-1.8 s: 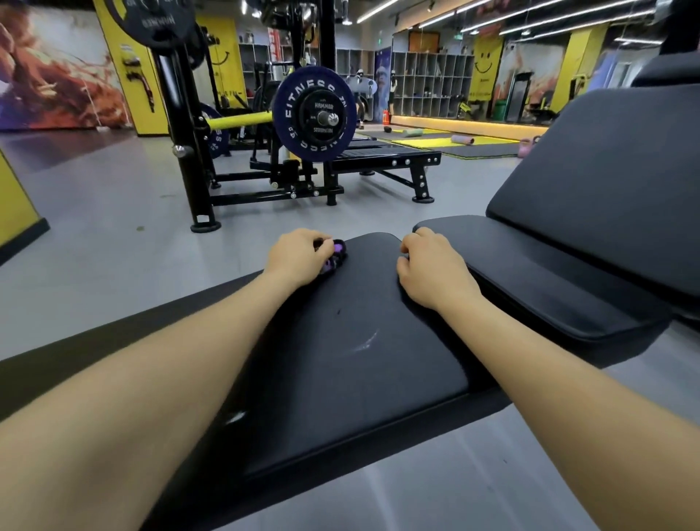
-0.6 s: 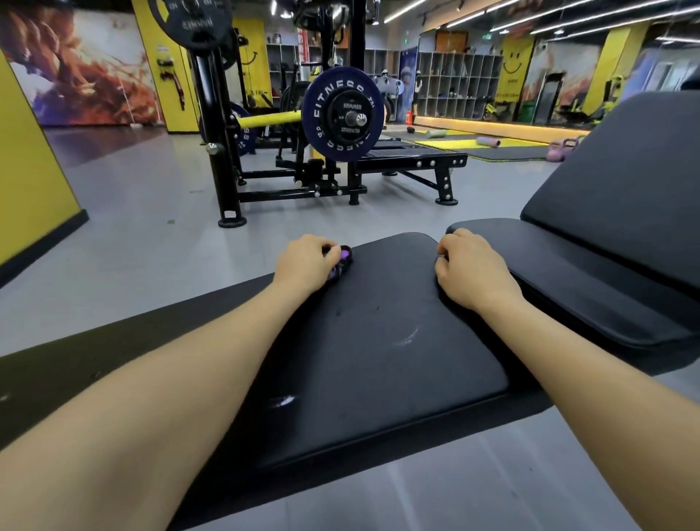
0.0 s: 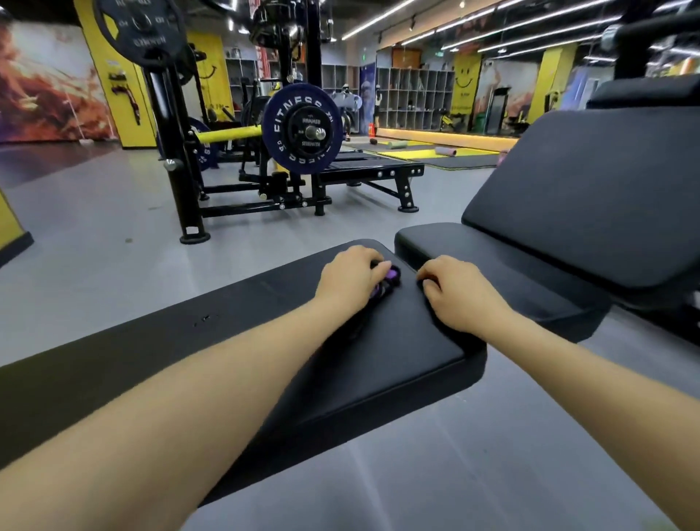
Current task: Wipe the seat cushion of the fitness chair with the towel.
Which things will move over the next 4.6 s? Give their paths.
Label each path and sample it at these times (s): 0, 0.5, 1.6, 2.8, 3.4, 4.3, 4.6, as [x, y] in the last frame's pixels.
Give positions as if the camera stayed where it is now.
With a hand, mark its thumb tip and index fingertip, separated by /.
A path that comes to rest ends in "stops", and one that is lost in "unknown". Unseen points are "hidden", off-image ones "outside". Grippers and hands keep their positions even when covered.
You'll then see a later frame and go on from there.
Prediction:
black and purple towel: [386, 281] [410, 293] [471, 311] [401, 281] [377, 278] [388, 334] [386, 297]
left hand: [387, 260]/[385, 266] [411, 270]/[408, 275] [471, 284]/[469, 290] [393, 261]/[389, 265] [372, 263]/[369, 266] [388, 309]/[384, 304] [383, 276]/[372, 275]
right hand: [429, 274]/[418, 278] [451, 269]/[439, 273] [495, 272]/[492, 279] [493, 276]/[490, 280] [441, 279]/[432, 275] [445, 282]/[434, 284] [450, 282]/[439, 284]

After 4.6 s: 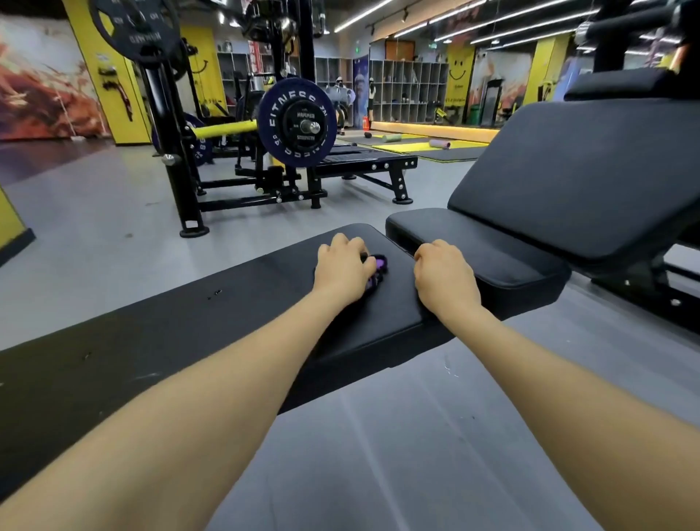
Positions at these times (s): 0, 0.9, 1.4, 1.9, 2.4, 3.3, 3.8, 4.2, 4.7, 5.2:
black and purple towel: [375, 272] [343, 288] [329, 308] [312, 310] [296, 278] [283, 280] [268, 287] [260, 256] [251, 263] [245, 290]
left hand: [371, 252]/[363, 252] [335, 268]/[331, 268] [321, 282]/[317, 283] [308, 286]/[302, 283] [289, 261]/[283, 263] [277, 261]/[273, 264] [259, 268]/[256, 270] [249, 241]/[246, 244] [241, 246]/[238, 250] [236, 269]/[232, 276]
right hand: [430, 256]/[421, 259] [370, 262]/[364, 258] [369, 266]/[362, 263] [345, 262]/[339, 257] [329, 268]/[326, 264] [317, 265]/[313, 261] [309, 265]/[307, 267] stops

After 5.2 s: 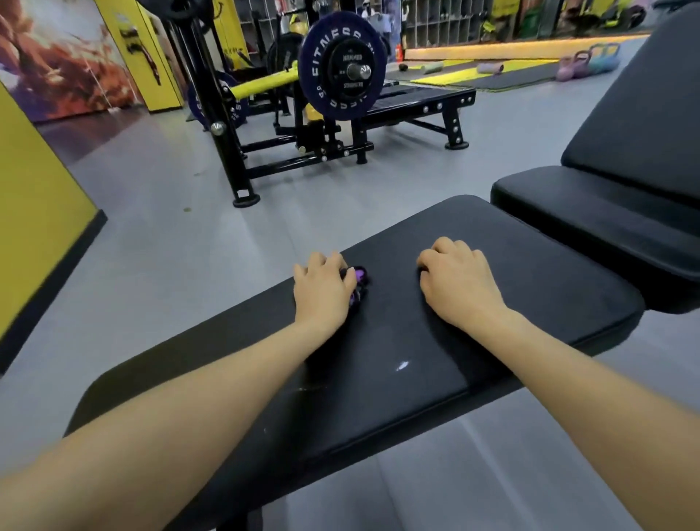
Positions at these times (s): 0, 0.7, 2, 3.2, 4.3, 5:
black and purple towel: [357, 285] [386, 315] [460, 340] [479, 377] [298, 431] [310, 404]
left hand: [346, 263]/[339, 269] [383, 288]/[372, 285] [463, 309]/[449, 304] [480, 351]/[465, 335] [299, 408]/[282, 404] [306, 376]/[294, 371]
right hand: [429, 262]/[422, 263] [480, 294]/[476, 287] [527, 338]/[525, 323] [511, 356]/[523, 329] [407, 349]/[424, 339] [396, 351]/[402, 349]

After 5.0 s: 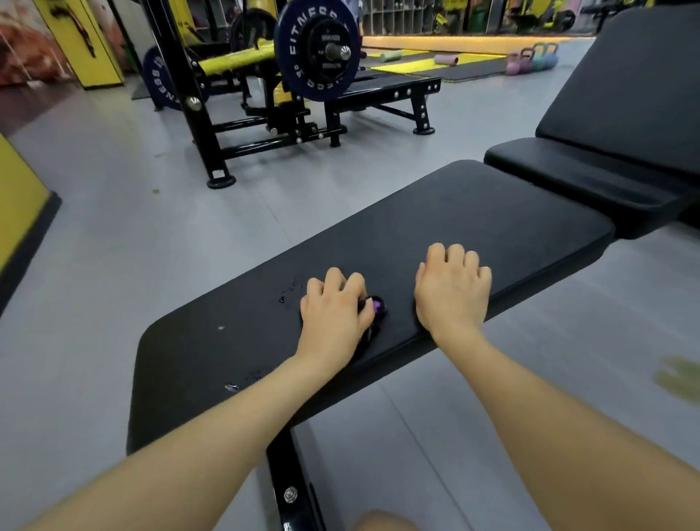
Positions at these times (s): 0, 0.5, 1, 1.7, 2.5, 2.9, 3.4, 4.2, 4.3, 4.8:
black and purple towel: [372, 317] [363, 297] [343, 249] [328, 265] [316, 281] [308, 271] [317, 267] [379, 338] [367, 331] [347, 344]
left hand: [368, 295]/[354, 294] [361, 276]/[347, 273] [338, 235]/[326, 236] [327, 248]/[312, 249] [310, 262]/[298, 264] [304, 254]/[288, 256] [316, 254]/[300, 254] [378, 321]/[362, 317] [358, 310]/[344, 308] [338, 324]/[326, 325]
right hand: [433, 275]/[440, 271] [435, 274]/[421, 265] [408, 258]/[417, 261] [405, 261]/[416, 259] [404, 261]/[413, 258] [406, 260]/[415, 255] [407, 259]/[416, 256] [406, 265]/[416, 259] stops

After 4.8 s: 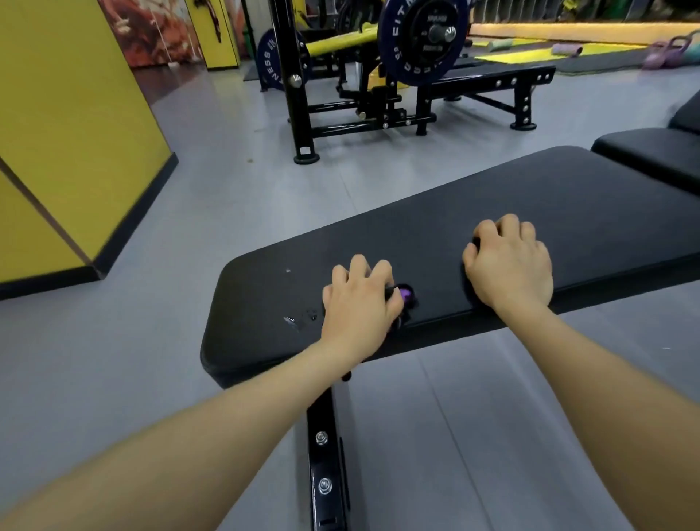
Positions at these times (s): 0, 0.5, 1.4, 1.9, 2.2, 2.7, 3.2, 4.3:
black and purple towel: [401, 304] [378, 300] [348, 232] [333, 245] [336, 261] [338, 248] [356, 300] [420, 257]
left hand: [396, 282]/[384, 282] [377, 279]/[362, 279] [343, 220]/[334, 223] [326, 228]/[317, 230] [333, 244]/[320, 246] [334, 233]/[322, 235] [351, 276]/[338, 281] [375, 277]/[377, 263]
right hand: [475, 240]/[486, 236] [480, 241]/[489, 236] [397, 252]/[404, 248] [398, 253]/[405, 248] [402, 255]/[410, 248] [397, 251]/[405, 243] [385, 278]/[391, 268] [412, 263]/[423, 225]

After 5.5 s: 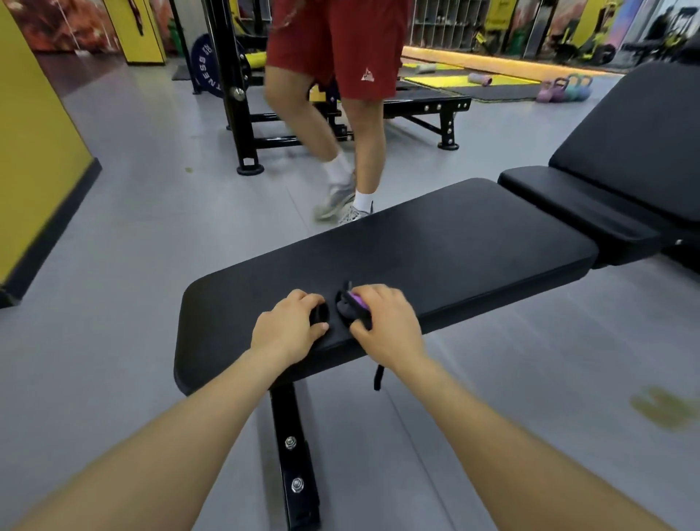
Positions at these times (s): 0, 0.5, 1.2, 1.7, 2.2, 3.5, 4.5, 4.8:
black and purple towel: [353, 307] [309, 320] [277, 316] [261, 295] [243, 260] [193, 301] [252, 272] [248, 325]
left hand: [328, 316]/[324, 293] [293, 327]/[289, 305] [224, 321]/[220, 305] [228, 315]/[222, 299] [230, 313]/[223, 298] [190, 335]/[189, 319] [193, 344]/[196, 325] [193, 346]/[196, 328]
right hand: [354, 317]/[352, 288] [316, 328]/[315, 296] [277, 324]/[279, 296] [263, 302]/[255, 280] [242, 266]/[245, 250] [195, 307]/[184, 290] [258, 273]/[256, 255] [252, 321]/[242, 304]

